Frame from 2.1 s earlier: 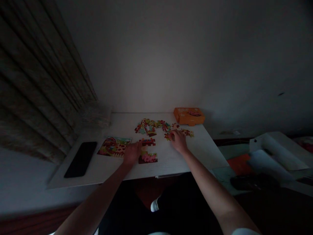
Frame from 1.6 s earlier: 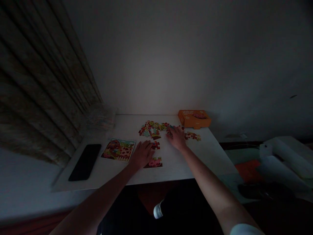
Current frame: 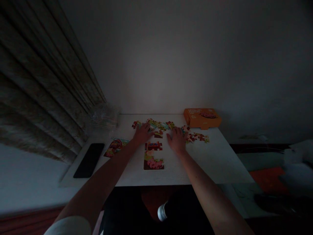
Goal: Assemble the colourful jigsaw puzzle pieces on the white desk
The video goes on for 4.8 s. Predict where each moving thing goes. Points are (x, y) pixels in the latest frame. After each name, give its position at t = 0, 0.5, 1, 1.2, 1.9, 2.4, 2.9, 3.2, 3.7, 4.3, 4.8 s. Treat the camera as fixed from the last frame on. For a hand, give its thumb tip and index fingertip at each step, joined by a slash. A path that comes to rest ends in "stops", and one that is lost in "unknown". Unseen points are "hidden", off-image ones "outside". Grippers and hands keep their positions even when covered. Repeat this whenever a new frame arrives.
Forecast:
red and yellow jigsaw piece: hidden hidden (133, 125) (131, 123) (163, 139) (168, 143) (166, 144) (165, 145) (166, 144) stops
left hand: (153, 132)/(153, 125) (143, 129)/(142, 123) (134, 127)/(134, 124) (132, 127)/(131, 120) (155, 147)/(159, 141) (159, 155)/(161, 148) (159, 155)/(162, 146) (159, 155)/(163, 147) (159, 154)/(163, 146) (157, 140)/(160, 138) (146, 135)/(149, 130)
right hand: (168, 133)/(171, 128) (162, 140)/(159, 134) (167, 134)/(170, 127) (169, 133)/(171, 128) (165, 139)/(165, 134) (171, 143)/(171, 141) (169, 144)/(169, 141) (166, 145)/(169, 143) (170, 144)/(169, 144) (181, 141)/(183, 135) (181, 140)/(184, 135)

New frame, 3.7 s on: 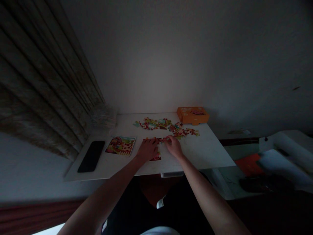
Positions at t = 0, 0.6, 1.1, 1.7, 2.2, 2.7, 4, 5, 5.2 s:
red and orange patterned jigsaw piece: hidden hidden hidden hidden (149, 121) (165, 138) (154, 134) stops
left hand: (156, 148)/(159, 141) (154, 136)/(156, 135) (144, 132)/(146, 128) (144, 126)/(142, 124) (149, 124)/(149, 119) (166, 137)/(165, 133) (155, 155)/(157, 148) stops
right hand: (165, 139)/(165, 139) (175, 136)/(176, 131) (175, 135)/(178, 131) (175, 135)/(178, 131) (175, 135)/(178, 131) (170, 141)/(171, 136) (156, 134)/(155, 132) (157, 135)/(155, 133) (159, 141)/(157, 139)

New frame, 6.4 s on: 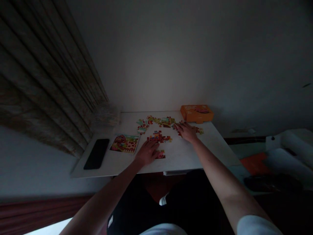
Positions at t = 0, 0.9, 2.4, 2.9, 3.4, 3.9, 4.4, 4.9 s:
red jigsaw piece with white stripe: hidden hidden (164, 133) (168, 133) (158, 131) stops
left hand: (158, 152)/(160, 145) (146, 129)/(143, 124) (165, 139)/(167, 132) (163, 149)/(163, 140) (163, 152)/(163, 141) (162, 151)/(162, 142) (162, 151)/(162, 142) (145, 133)/(143, 127)
right hand: (179, 128)/(178, 126) (180, 132)/(181, 130) (167, 139)/(164, 135) (168, 131)/(167, 129) (160, 129)/(158, 127) (158, 131)/(157, 129) (162, 138)/(159, 135) (164, 141)/(163, 137)

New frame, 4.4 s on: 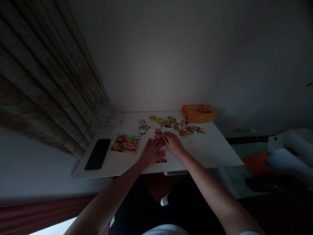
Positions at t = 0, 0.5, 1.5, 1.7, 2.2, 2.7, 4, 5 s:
pale green jigsaw piece: (142, 131) (144, 131) (167, 138) (170, 138) (177, 132) (175, 131) (172, 134) (173, 133)
red jigsaw piece: hidden hidden (146, 129) (146, 129) (146, 129) (144, 129) (151, 135) (150, 136)
left hand: (163, 151)/(163, 142) (146, 133)/(143, 127) (166, 141)/(169, 130) (168, 142)/(171, 132) (144, 132)/(141, 125) (144, 132)/(144, 128) (151, 139)/(155, 138) (157, 150)/(160, 144)
right hand: (163, 138)/(160, 135) (165, 141)/(165, 137) (169, 138)/(170, 142) (169, 138)/(174, 144) (177, 134)/(178, 130) (175, 135)/(176, 130) (172, 136)/(171, 133) (173, 136)/(173, 132)

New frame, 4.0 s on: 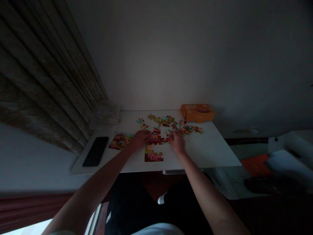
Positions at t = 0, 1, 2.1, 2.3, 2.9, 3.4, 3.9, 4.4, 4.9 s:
pale green jigsaw piece: (170, 133) (171, 132) (178, 127) (179, 124) hidden hidden hidden hidden hidden
mint green and red jigsaw piece: (140, 121) (140, 121) (139, 122) (140, 121) (145, 119) (160, 129) stops
left hand: (149, 138)/(153, 137) (154, 149)/(157, 144) (140, 124)/(138, 119) (141, 123)/(139, 119) (144, 120)/(143, 113) (159, 128)/(166, 122) (160, 142)/(160, 137) stops
right hand: (170, 135)/(170, 132) (171, 135)/(172, 131) (179, 128)/(179, 125) (181, 125)/(180, 122) (175, 126)/(174, 125) (161, 131)/(162, 128) (165, 131)/(165, 126) (164, 131)/(162, 128) (167, 132)/(166, 130)

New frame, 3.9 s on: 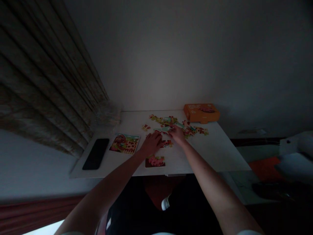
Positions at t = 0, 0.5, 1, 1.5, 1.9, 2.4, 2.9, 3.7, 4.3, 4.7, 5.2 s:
pink and yellow-green jigsaw piece: hidden hidden hidden hidden hidden (170, 116) (157, 109) (167, 136) (169, 135) (171, 134) (173, 133)
left hand: (163, 143)/(163, 139) (161, 144)/(163, 138) (162, 143)/(163, 138) (171, 126)/(172, 122) (162, 123)/(163, 121) (172, 123)/(171, 116) (160, 111)/(159, 112) (164, 140)/(164, 140) (185, 161)/(186, 150) (204, 184)/(206, 169) (155, 146)/(157, 140)
right hand: (168, 132)/(168, 126) (166, 132)/(165, 129) (169, 133)/(168, 131) (178, 135)/(178, 129) (179, 135)/(178, 129) (179, 134)/(181, 129) (180, 133)/(183, 130) (169, 136)/(166, 136) (156, 147)/(153, 136) (168, 137)/(165, 135) (170, 134)/(173, 132)

